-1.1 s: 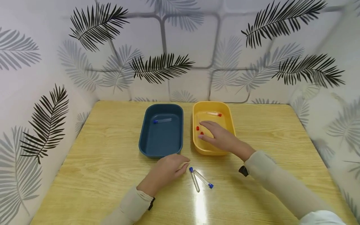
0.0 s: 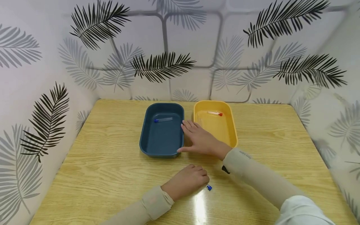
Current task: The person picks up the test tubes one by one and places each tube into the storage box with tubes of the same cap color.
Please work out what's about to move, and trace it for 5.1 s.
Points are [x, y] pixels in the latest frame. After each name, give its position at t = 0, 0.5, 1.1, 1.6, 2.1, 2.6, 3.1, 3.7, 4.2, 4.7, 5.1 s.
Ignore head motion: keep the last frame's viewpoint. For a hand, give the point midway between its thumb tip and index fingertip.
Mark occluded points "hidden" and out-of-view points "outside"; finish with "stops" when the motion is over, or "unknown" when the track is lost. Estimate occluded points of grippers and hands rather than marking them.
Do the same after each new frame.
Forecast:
clear test tube with blue cap: [206, 185] [204, 184] [195, 180] [176, 161] [166, 134] [164, 118] [166, 117] [169, 126] [168, 127] [171, 128] [177, 131]
left hand: [204, 177] [204, 178] [196, 176] [180, 159] [169, 134] [168, 117] [170, 115] [171, 123] stops

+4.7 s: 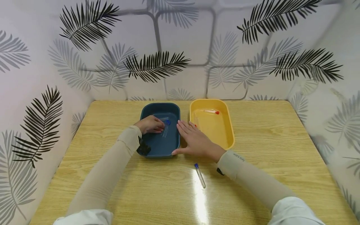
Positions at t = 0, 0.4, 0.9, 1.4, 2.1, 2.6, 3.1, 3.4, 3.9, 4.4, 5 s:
clear test tube with blue cap: [200, 176] [200, 176] [200, 176] [200, 176] [200, 176] [200, 176] [200, 171] [197, 166] hidden hidden hidden
left hand: [167, 125] [167, 125] [168, 125] [164, 122] [178, 169] [194, 175] [204, 175] [201, 175] stops

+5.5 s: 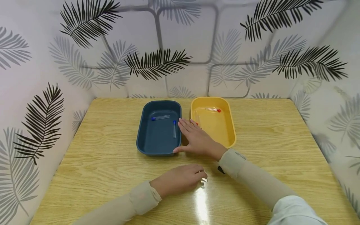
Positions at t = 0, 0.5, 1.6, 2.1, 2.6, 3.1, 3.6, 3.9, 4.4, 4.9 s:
clear test tube with blue cap: [199, 178] [195, 167] [170, 126] [167, 117] [164, 121] [160, 128] [160, 132] stops
left hand: [202, 174] [199, 164] [176, 120] [174, 111] [171, 117] [168, 124] [167, 128] stops

